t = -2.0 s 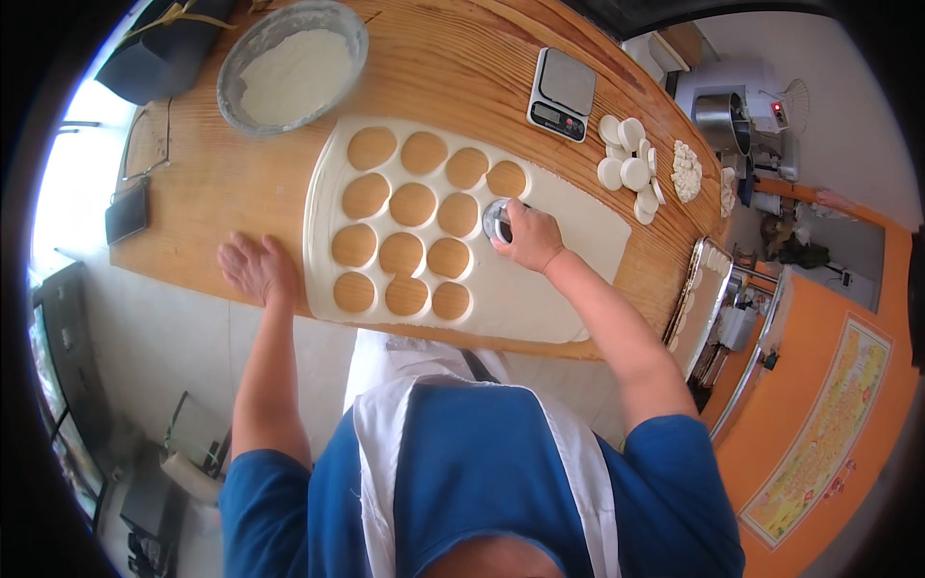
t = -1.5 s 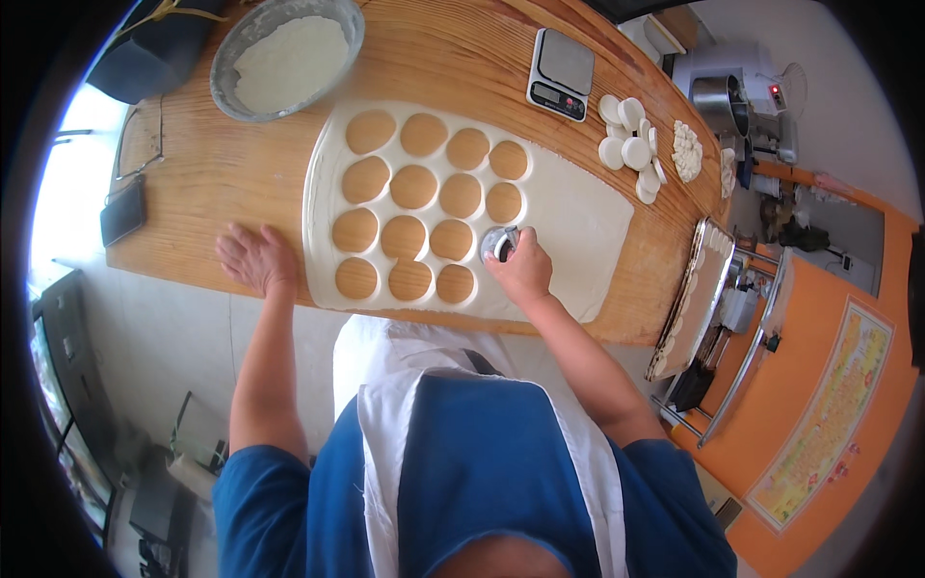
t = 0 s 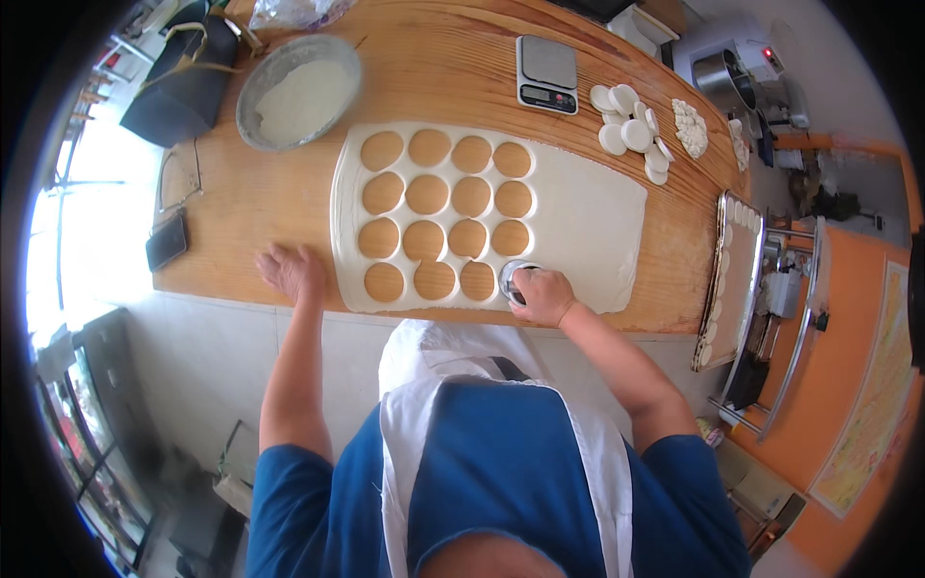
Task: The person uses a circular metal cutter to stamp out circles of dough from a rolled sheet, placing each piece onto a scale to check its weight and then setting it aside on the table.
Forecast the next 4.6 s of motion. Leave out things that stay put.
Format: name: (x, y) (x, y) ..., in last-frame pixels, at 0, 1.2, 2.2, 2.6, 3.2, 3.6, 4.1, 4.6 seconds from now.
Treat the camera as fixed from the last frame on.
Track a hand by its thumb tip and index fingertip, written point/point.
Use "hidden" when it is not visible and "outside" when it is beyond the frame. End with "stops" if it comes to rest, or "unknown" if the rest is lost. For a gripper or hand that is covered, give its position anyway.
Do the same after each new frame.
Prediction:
round metal dough cutter: (516, 280) (692, 220) (588, 180) (548, 171) (542, 176) (558, 209) (546, 215) (557, 255)
left hand: (300, 248)/(268, 246) (642, 174)/(652, 191) (304, 239)/(270, 253) (300, 252)/(251, 289) (316, 270)/(265, 287) (314, 256)/(253, 282) (316, 260)/(255, 286) (318, 246)/(255, 274)
right hand: (516, 304)/(521, 285) (677, 234)/(693, 230) (581, 194)/(596, 182) (540, 184)/(561, 170) (540, 192)/(550, 169) (552, 218)/(575, 202) (542, 230)/(557, 208) (549, 265)/(572, 250)

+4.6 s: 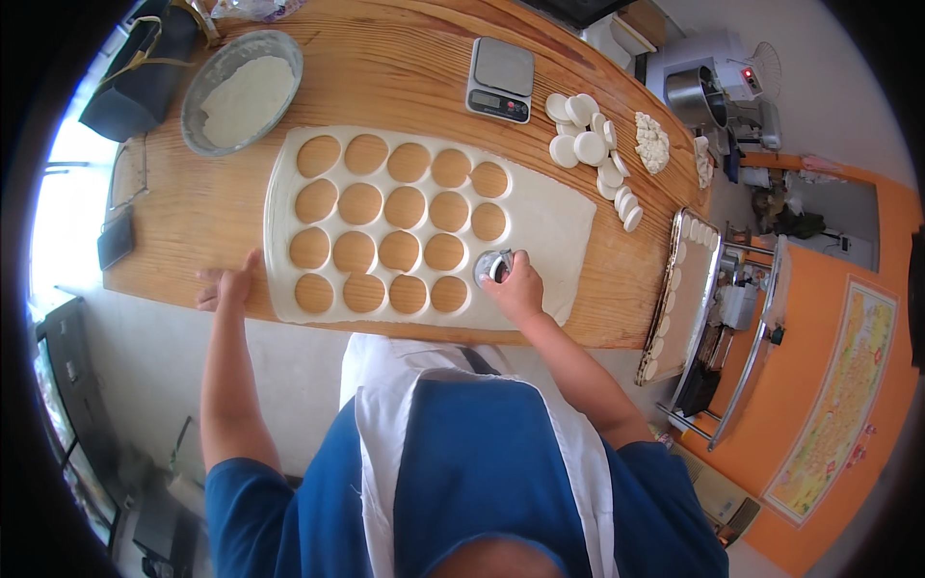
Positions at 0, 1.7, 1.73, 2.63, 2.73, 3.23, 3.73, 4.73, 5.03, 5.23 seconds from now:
round metal dough cutter: (493, 269) (633, 215) (634, 209) (629, 200) (638, 205) (618, 254) (578, 268) (482, 306) (485, 305) (522, 290)
round dough disc: hidden (485, 197) (485, 173) (481, 71) (481, 71) (484, 71) (540, 130) hidden hidden hidden
round dough disc: hidden hidden hidden hidden (631, 178) (622, 205) stops
left hand: (255, 250)/(195, 276) (483, 187)/(479, 177) (482, 169)/(478, 159) (427, 46)/(424, 36) (430, 45)/(425, 35) (475, 74)/(459, 53) (531, 141)/(524, 129) (240, 256)/(199, 302) stops
right hand: (484, 279)/(509, 265) (618, 222)/(637, 225) (617, 218)/(636, 220) (618, 207)/(637, 204) (624, 213)/(642, 212) (608, 263)/(624, 263) (567, 287)/(584, 279) (475, 322)/(489, 304) (481, 327)/(494, 309) (516, 308)/(537, 292)

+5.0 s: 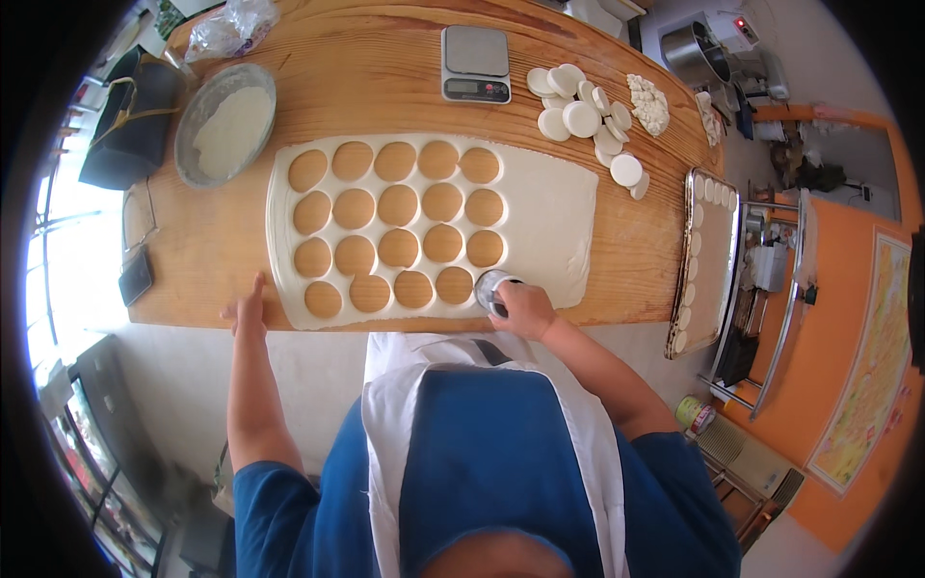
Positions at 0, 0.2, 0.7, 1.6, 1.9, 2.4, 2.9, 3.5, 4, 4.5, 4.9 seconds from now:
round metal dough cutter: (494, 290) (528, 271) (521, 165) (531, 208) (522, 212) (539, 238) (521, 252) (536, 278) (586, 229) (623, 157) (622, 144)
round dough disc: hidden hidden hidden hidden hidden hidden hidden hidden (529, 215) (463, 68) (442, 58)
left hand: (257, 272)/(225, 316) (253, 276)/(227, 318) (252, 280)/(225, 322) (254, 277)/(223, 320) (256, 286)/(222, 331) (255, 273)/(222, 316) (253, 280)/(224, 323) (431, 268)/(433, 260) (526, 194)/(541, 204) (460, 64)/(451, 58) (384, 75)/(379, 64)
right hand: (493, 313)/(504, 293) (523, 290)/(544, 272) (513, 177)/(537, 163) (522, 215)/(547, 204) (515, 221)/(536, 207) (528, 243)/(553, 231) (516, 265)/(531, 247) (538, 282)/(551, 277) (577, 256)/(598, 241) (613, 165)/(630, 157) (615, 153)/(633, 150)

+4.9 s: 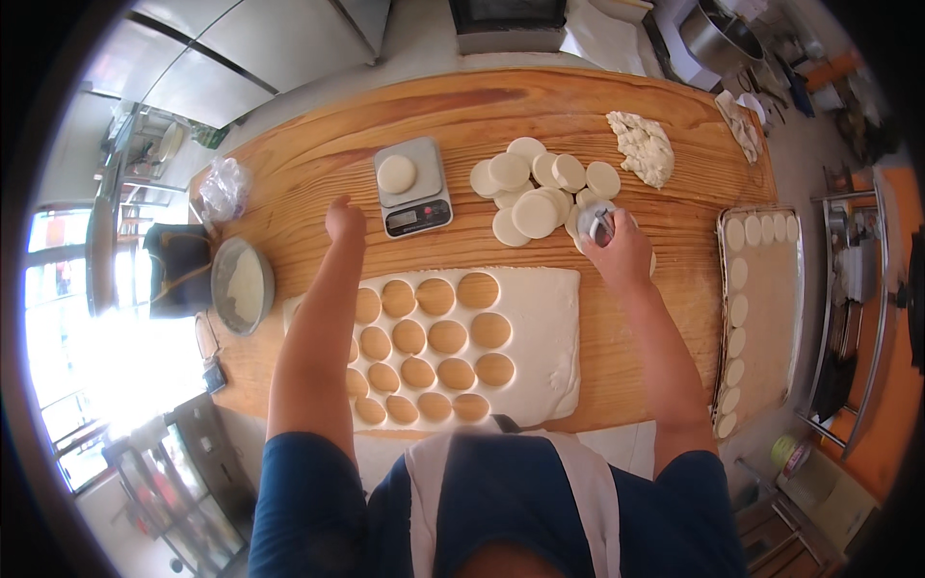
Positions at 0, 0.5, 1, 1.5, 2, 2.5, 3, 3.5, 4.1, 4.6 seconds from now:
round metal dough cutter: (597, 223) (613, 240) (649, 289) (531, 393) (513, 402) (514, 404) (524, 279) (523, 282) (541, 321) (540, 322)
left hand: (352, 208)/(348, 195) (350, 199)/(351, 192) (428, 176)/(402, 171) (403, 290)/(386, 267) (304, 384)/(299, 408) (314, 380)/(319, 388) (311, 388)/(316, 393) (316, 391)/(315, 401) (315, 391)/(307, 406) (313, 386)/(322, 390)
right hand: (589, 239)/(614, 226) (606, 258)/(631, 249) (635, 304)/(660, 298) (527, 410)/(545, 392) (503, 413)/(519, 401) (510, 416)/(522, 399) (514, 287)/(540, 266) (520, 299)/(534, 274) (530, 329)/(555, 315) (540, 339)/(556, 319)

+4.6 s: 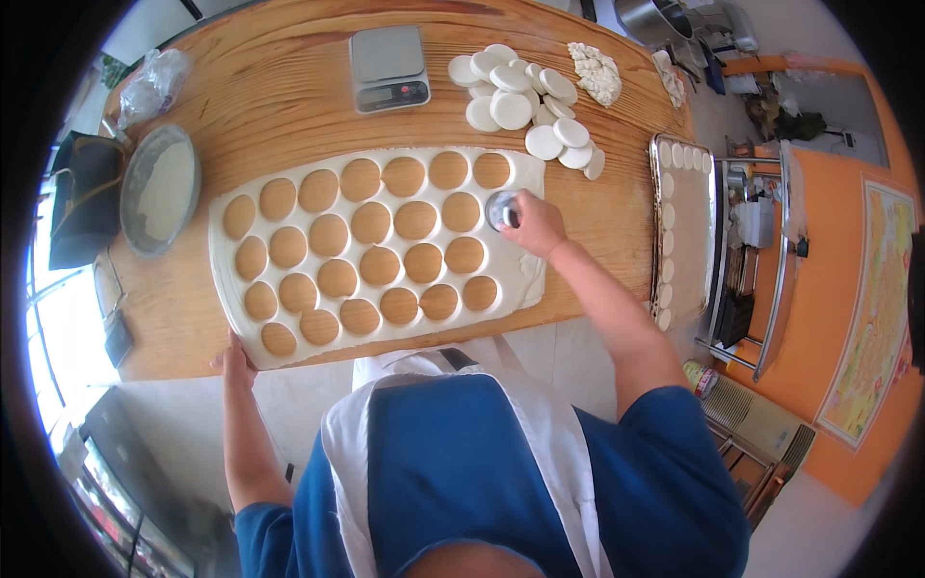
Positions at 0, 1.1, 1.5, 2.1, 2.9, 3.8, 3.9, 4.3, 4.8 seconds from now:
round metal dough cutter: (503, 211) (501, 251) (589, 254) (612, 204) (610, 211) (608, 180) (590, 189) (503, 268) (517, 253)
rolled dough sheet with holes: (374, 247) (374, 247) (374, 247) (374, 247) (385, 240) (290, 290) stops
left hand: (229, 331)/(237, 338) (230, 337)/(229, 346) (424, 280)/(426, 274) (488, 267)/(470, 240) (506, 288)/(488, 266) (261, 348)/(262, 346) (306, 349)/(306, 347) (347, 365)/(343, 362) (403, 320)/(405, 289)
right hand: (503, 228)/(519, 209) (497, 268)/(506, 247) (587, 262)/(598, 259) (595, 219)/(612, 210) (600, 223)/(615, 212) (603, 191)/(623, 176) (583, 183)/(605, 169) (498, 272)/(505, 251) (505, 266)/(508, 246)

